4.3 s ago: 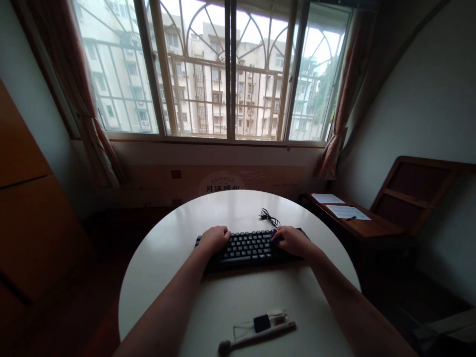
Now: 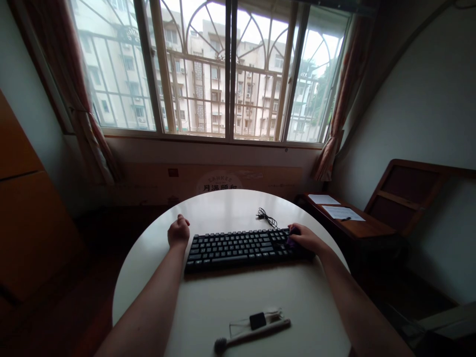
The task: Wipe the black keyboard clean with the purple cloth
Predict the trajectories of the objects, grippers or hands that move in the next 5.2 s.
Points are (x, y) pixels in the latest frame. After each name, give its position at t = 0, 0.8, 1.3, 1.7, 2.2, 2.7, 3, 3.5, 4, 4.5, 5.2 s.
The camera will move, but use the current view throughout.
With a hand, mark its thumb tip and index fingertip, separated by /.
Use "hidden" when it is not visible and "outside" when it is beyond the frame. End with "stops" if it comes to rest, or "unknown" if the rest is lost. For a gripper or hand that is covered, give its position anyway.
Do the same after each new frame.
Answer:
left hand: (180, 216)/(189, 226) (182, 216)/(190, 226) (182, 216)/(190, 226) (183, 216)/(190, 227) (186, 217)/(192, 227) (189, 217)/(193, 227) (190, 217)/(194, 227) stops

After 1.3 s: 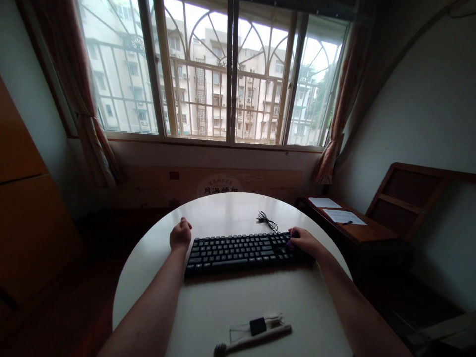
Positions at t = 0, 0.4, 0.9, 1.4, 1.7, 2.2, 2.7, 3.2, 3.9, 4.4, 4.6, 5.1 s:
left hand: (184, 219)/(191, 229) (184, 219)/(192, 229) (187, 219)/(193, 229) (191, 220)/(194, 230) (191, 220)/(195, 230) stops

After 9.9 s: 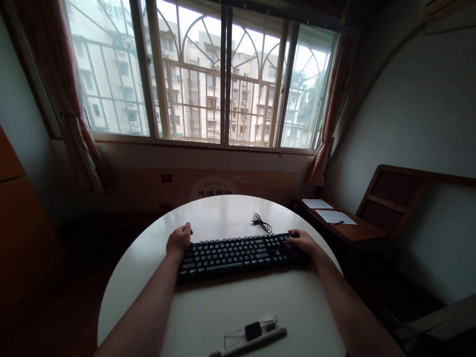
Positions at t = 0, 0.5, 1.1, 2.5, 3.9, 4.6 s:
purple cloth: (292, 245) (293, 245) (297, 247) (298, 246) (298, 249) (306, 255)
right hand: (289, 240)/(287, 234) (290, 240)/(289, 234) (292, 241)/(297, 239) (293, 241)/(292, 237) (292, 241)/(299, 240) (301, 247)/(304, 242)

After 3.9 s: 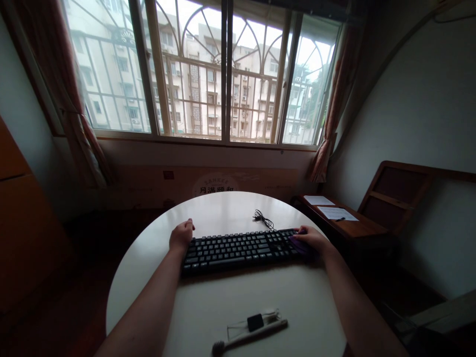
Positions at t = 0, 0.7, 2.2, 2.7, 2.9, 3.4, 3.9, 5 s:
purple cloth: (299, 244) (308, 250) (303, 247) stops
right hand: (293, 237)/(300, 235) (302, 242)/(306, 238) (297, 239)/(292, 229) stops

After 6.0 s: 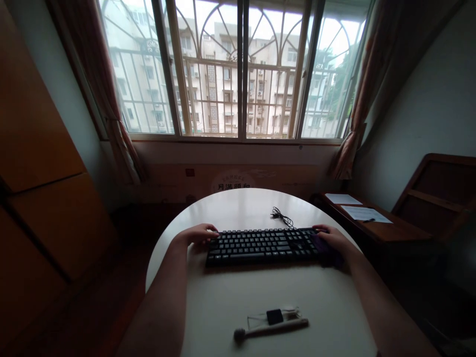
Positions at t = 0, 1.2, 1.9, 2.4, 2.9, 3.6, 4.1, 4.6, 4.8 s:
purple cloth: (324, 246) (290, 239) (220, 217) (205, 246) (205, 250) (204, 249) (207, 252) stops
left hand: (219, 238)/(217, 236) (276, 238)/(274, 222) (223, 205)/(223, 204) (220, 243)/(219, 240) (223, 238)/(219, 239) (221, 239)/(218, 239) (216, 245)/(215, 241) (219, 246)/(217, 235) (219, 247)/(220, 236)
right hand: (318, 236)/(312, 228) (288, 232)/(286, 229) (294, 228)/(290, 222) (298, 228)/(294, 225) (300, 227)/(295, 225) stops

